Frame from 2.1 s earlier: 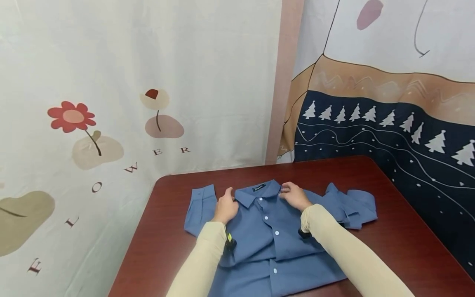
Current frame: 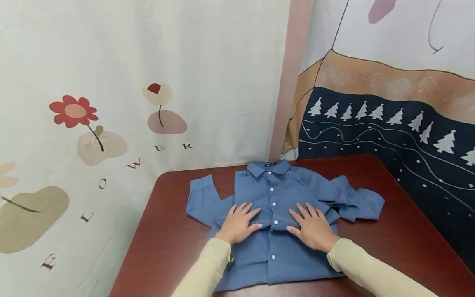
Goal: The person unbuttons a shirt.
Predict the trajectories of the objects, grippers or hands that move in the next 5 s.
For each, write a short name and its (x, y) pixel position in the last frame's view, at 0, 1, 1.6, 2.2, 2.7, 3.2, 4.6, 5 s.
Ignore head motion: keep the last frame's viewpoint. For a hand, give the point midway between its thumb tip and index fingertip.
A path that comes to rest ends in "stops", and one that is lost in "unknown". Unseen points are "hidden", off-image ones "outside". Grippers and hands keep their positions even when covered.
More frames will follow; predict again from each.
blue button-up shirt: (273, 221) (273, 216) (269, 205) (269, 201) (270, 204) (272, 212) (274, 229) (275, 231)
left hand: (254, 218) (243, 237) (240, 224) (224, 214) (206, 225) (212, 236) (240, 253) (245, 245)
right hand: (283, 219) (296, 237) (293, 218) (303, 205) (325, 216) unknown

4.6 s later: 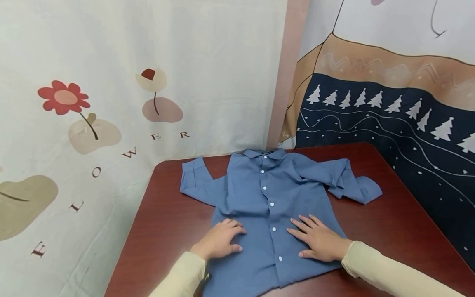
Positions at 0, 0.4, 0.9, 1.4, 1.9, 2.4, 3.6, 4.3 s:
left hand: (238, 241) (243, 233) (213, 198) (202, 189) (193, 197) (196, 198) (145, 201) (166, 196)
right hand: (286, 243) (288, 232) (272, 225) (264, 229) (268, 230) (271, 231) (276, 231) (276, 231)

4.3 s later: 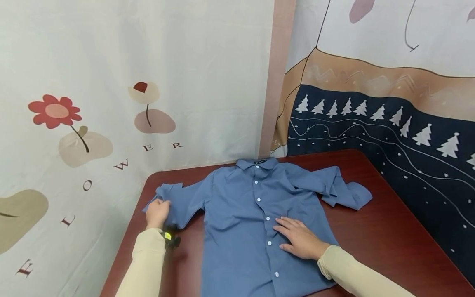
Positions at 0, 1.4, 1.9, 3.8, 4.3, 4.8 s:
left hand: (158, 206) (135, 227) (137, 220) (211, 216) (228, 232) unknown
right hand: (270, 238) (270, 238) (316, 195) (374, 194) (390, 205) (361, 193)

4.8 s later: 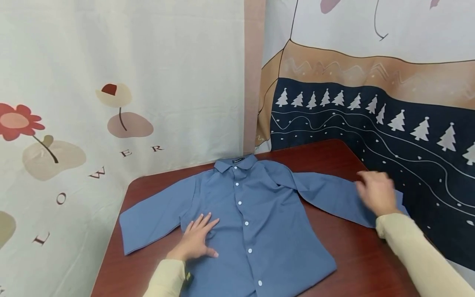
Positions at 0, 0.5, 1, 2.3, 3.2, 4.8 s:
right hand: (342, 183) (327, 207) (330, 177) (347, 200) unknown

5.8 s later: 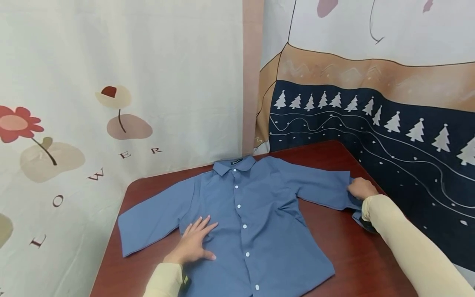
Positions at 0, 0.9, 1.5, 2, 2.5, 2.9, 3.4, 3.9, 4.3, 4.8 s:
right hand: (346, 190) (319, 140) (358, 183) (327, 180) (320, 187) (281, 232) (289, 258) (271, 213) stops

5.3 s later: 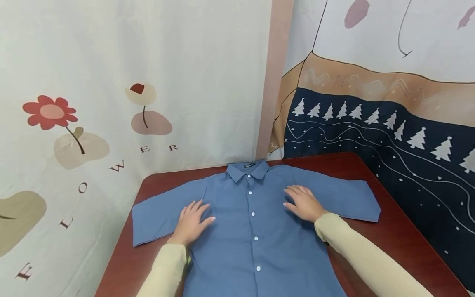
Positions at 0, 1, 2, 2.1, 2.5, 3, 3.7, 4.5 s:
blue button-up shirt: (256, 233) (256, 232) (256, 233) (255, 233) (256, 238) (254, 244) stops
left hand: (205, 212) (225, 218) (224, 227) (223, 228) (221, 234) (220, 245) (231, 215) (242, 208)
right hand: (278, 199) (262, 205) (260, 213) (261, 214) (265, 219) (268, 224) (255, 196) (254, 207)

